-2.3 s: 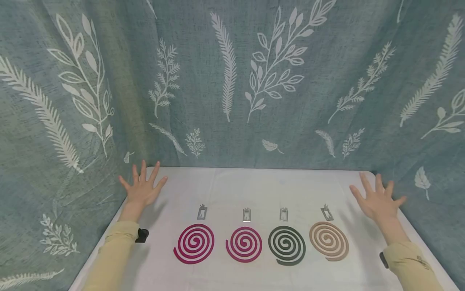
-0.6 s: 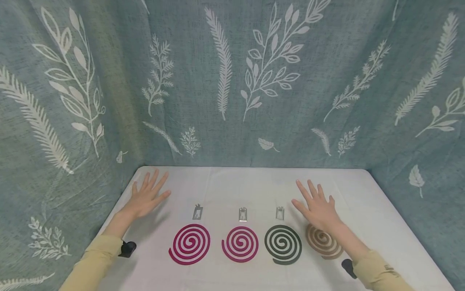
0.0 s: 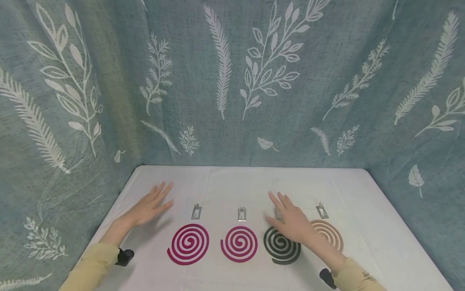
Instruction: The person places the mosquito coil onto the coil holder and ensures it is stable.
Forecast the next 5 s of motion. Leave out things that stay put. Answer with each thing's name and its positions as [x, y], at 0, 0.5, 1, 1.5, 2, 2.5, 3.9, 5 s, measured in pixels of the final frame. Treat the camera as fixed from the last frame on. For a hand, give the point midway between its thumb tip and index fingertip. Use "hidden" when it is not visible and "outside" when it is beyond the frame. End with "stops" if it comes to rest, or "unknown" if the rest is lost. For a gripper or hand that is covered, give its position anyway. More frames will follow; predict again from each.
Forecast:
left hand: [165, 191] [168, 201] [170, 209] [173, 217] [173, 225] stops
right hand: [259, 203] [242, 214] [228, 220] [218, 223] [207, 230] [201, 235] [199, 236] [196, 232]

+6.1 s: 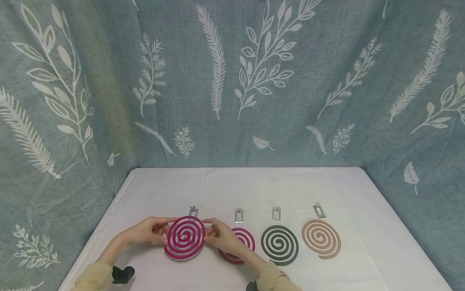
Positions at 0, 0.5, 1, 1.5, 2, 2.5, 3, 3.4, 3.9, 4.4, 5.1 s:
magenta mosquito coil: [185, 237] [187, 229] [188, 218] [190, 208] [192, 201] [192, 198] [194, 199] [193, 198] [193, 199] [193, 204] [193, 207]
left hand: [167, 227] [167, 221] [168, 211] [167, 201] [167, 196] [167, 195] [170, 199] [170, 198] [170, 200] [171, 206] [171, 208]
right hand: [195, 227] [198, 221] [197, 214] [201, 204] [204, 201] [203, 198] [202, 201] [202, 198] [201, 200] [201, 204] [201, 207]

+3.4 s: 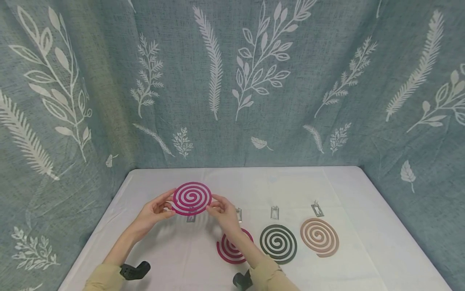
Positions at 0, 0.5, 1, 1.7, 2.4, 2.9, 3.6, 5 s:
magenta mosquito coil: [192, 198] [191, 199] [192, 205] [192, 207] stops
left hand: [169, 198] [169, 201] [170, 206] stops
right hand: [201, 199] [199, 200] [200, 204] [200, 207] stops

